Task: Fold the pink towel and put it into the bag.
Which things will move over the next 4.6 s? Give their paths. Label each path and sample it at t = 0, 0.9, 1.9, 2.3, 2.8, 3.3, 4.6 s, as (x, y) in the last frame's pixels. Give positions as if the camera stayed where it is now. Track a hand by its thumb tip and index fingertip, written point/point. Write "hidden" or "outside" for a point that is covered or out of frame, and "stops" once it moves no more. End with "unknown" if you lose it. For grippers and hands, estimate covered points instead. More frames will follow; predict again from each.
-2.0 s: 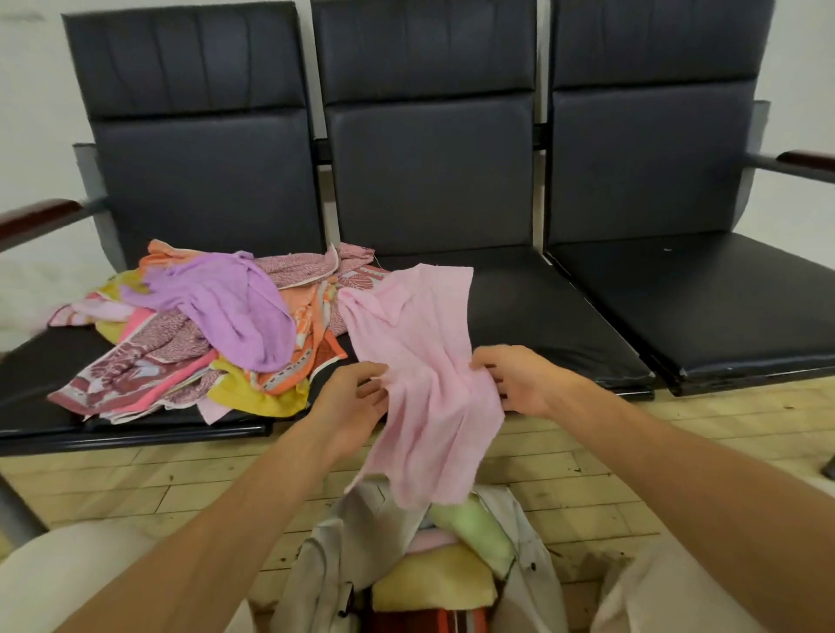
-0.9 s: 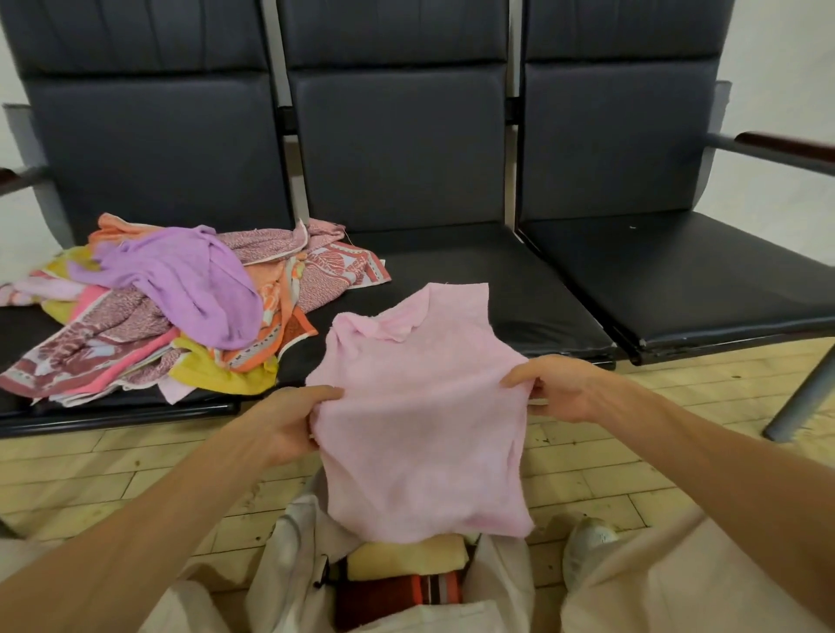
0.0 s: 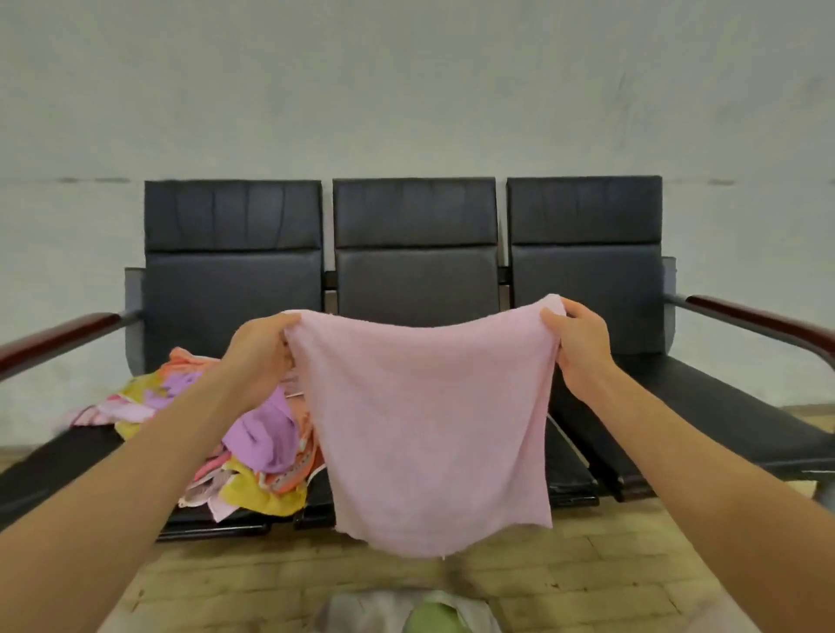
light pink towel: (428, 431) (423, 417) (428, 423) (428, 483) (413, 472) (418, 474) (429, 478)
left hand: (300, 319)/(310, 321) (295, 283)/(291, 270) (315, 325)/(316, 326) (349, 439)/(348, 439) (345, 468)/(345, 466) (335, 480)/(336, 477) (351, 430)/(351, 436)
right hand: (543, 314)/(542, 300) (540, 283)/(538, 270) (516, 332)/(522, 314) (506, 428)/(496, 431) (498, 457)/(484, 453) (514, 458)/(523, 477) (502, 463)/(503, 465)

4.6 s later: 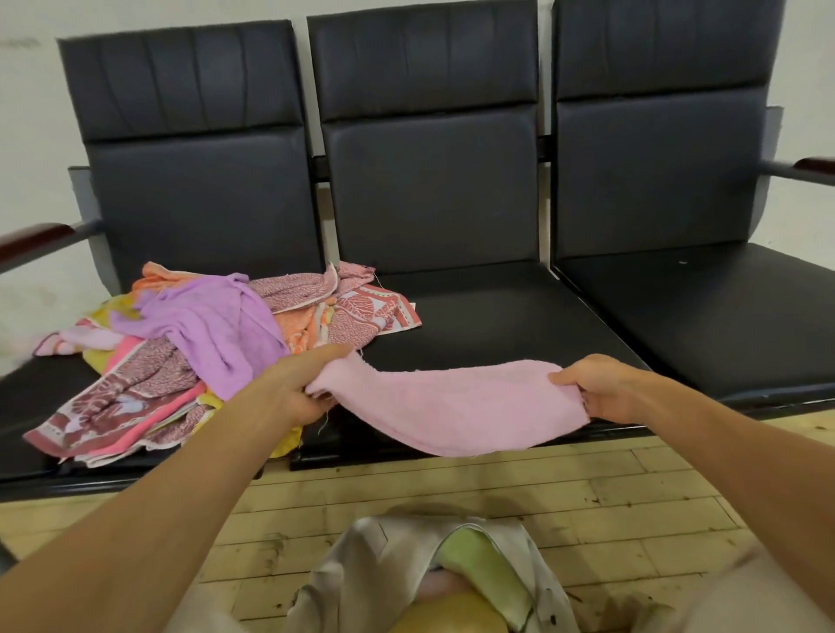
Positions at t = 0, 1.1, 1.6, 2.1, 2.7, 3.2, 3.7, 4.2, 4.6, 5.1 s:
light pink towel: (457, 406) (485, 399) (453, 444) (476, 468) (479, 429) (468, 420) (477, 426) (469, 400) (472, 411) (486, 408)
left hand: (350, 351)/(352, 358) (426, 387)/(441, 376) (427, 426)/(440, 324) (443, 463)/(447, 442) (438, 393)/(447, 352) (396, 355)/(420, 317) (400, 376)/(425, 379) (402, 365)/(400, 324) (413, 389)/(422, 375) (408, 356)/(414, 333)
right hand: (552, 384)/(552, 386) (505, 354)/(515, 358) (442, 399)/(430, 389) (504, 418)/(495, 419) (524, 400)/(513, 384) (526, 342)/(498, 323) (539, 336)/(507, 353) (518, 348)/(492, 321) (522, 367)/(499, 341) (526, 349)/(502, 318)

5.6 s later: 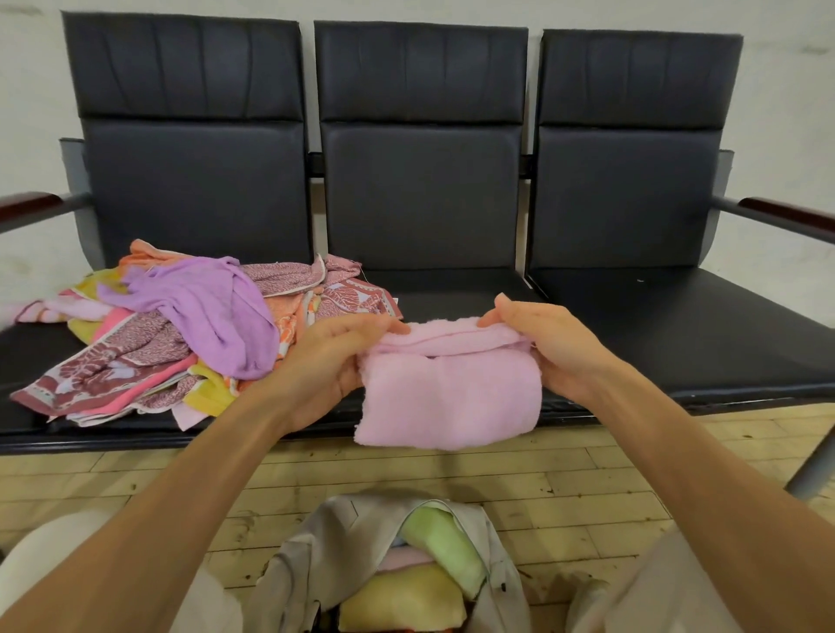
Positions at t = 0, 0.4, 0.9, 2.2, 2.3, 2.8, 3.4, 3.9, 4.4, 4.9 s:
light pink towel: (449, 385) (441, 383) (452, 370) (449, 384) (445, 387) (421, 419) (432, 454) (439, 467) (454, 597) outside
left hand: (388, 324)/(408, 334) (393, 346)/(398, 318) (403, 339)/(419, 323) (405, 334)/(414, 355) (414, 346)/(422, 353) (414, 449)/(421, 437) (415, 475)/(414, 456) (435, 513)/(434, 495) outside/(449, 586) outside/(423, 606)
right hand: (494, 301)/(476, 327) (482, 360)/(470, 337) (494, 351)/(486, 320) (497, 393)/(488, 370) (493, 391)/(480, 362) (456, 392)/(448, 399) (454, 482)/(443, 452) (471, 465)/(460, 435) (502, 615)/(485, 577) (486, 621)/(476, 598)

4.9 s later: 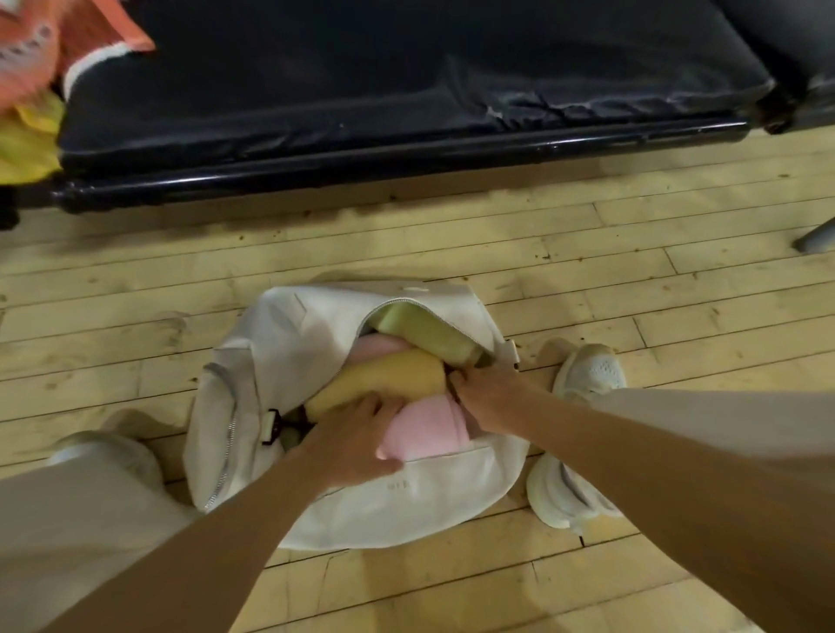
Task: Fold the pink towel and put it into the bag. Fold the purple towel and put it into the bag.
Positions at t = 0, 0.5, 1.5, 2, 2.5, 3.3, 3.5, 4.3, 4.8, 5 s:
light pink towel: (417, 428) (440, 406) (432, 451) stops
purple towel: outside outside outside outside outside (268, 90) (260, 93) (400, 6) (422, 115) (421, 123)
left hand: (404, 452)/(405, 392) (442, 411)/(437, 387) (284, 164)/(333, 146) outside outside (370, 133)/(344, 129) (351, 155)/(337, 137) outside (263, 66)/outside (282, 102)/(254, 87)
right hand: (477, 398)/(463, 376) (528, 426)/(520, 439) (448, 165)/(408, 168) outside outside outside (541, 107)/(571, 99) outside outside outside

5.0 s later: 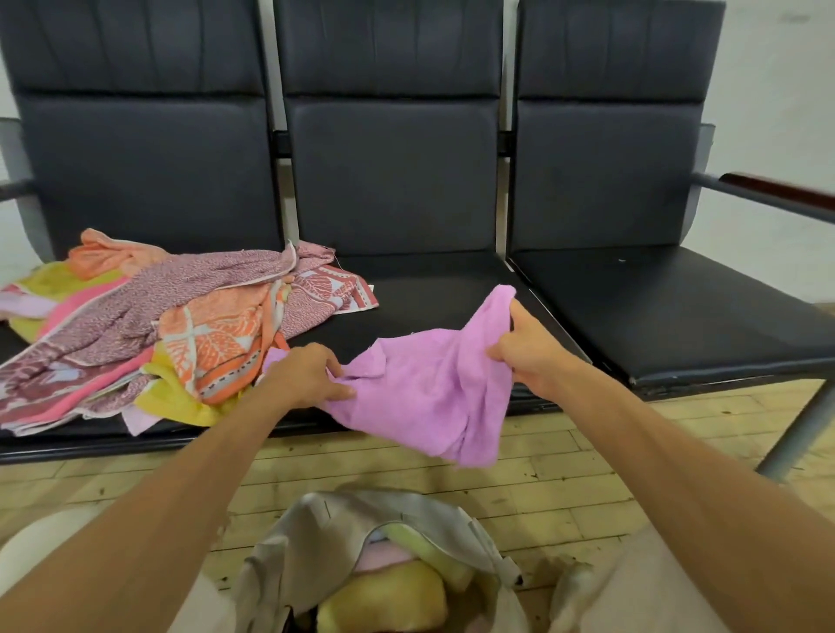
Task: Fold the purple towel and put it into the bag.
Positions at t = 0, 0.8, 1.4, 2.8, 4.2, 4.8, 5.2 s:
purple towel: (424, 385) (433, 414) (436, 395) (434, 415) (413, 417) (412, 440) (405, 421)
left hand: (352, 391)/(340, 383) (373, 410)/(364, 385) (332, 309)/(329, 269) (365, 404)/(368, 383) (241, 317)/(260, 308) (260, 304)/(272, 311) (239, 349)/(254, 312)
right hand: (502, 351)/(483, 322) (495, 345)/(487, 304) (507, 332)/(490, 316) (503, 325)/(487, 319) (548, 291)/(536, 285) (540, 300)/(528, 294) (549, 299)/(539, 285)

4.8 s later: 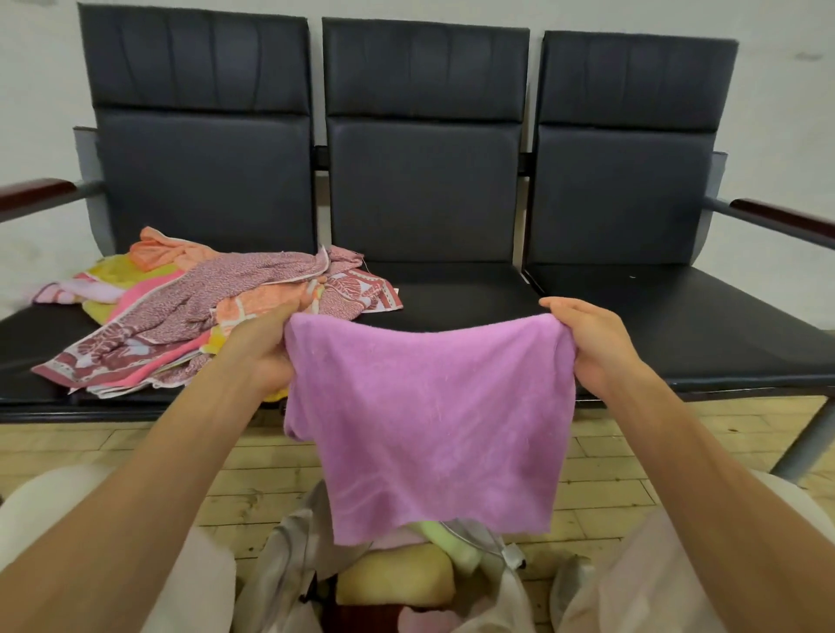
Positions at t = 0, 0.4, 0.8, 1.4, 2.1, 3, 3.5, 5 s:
purple towel: (434, 420) (428, 404) (429, 414) (414, 335) (433, 334) (432, 337) (426, 387) (421, 365)
left hand: (318, 294)/(322, 302) (295, 332)/(308, 302) (300, 305)/(304, 298) (276, 193)/(269, 175) (284, 168)/(277, 151) (330, 227)/(333, 234) (361, 362)/(360, 360) (345, 363)/(334, 386)
right hand: (552, 304)/(541, 298) (559, 304)/(551, 291) (562, 301)/(561, 290) (568, 228)/(567, 204) (584, 194)/(591, 174) (544, 226)/(541, 225) (492, 361)/(483, 364) (515, 355)/(533, 377)

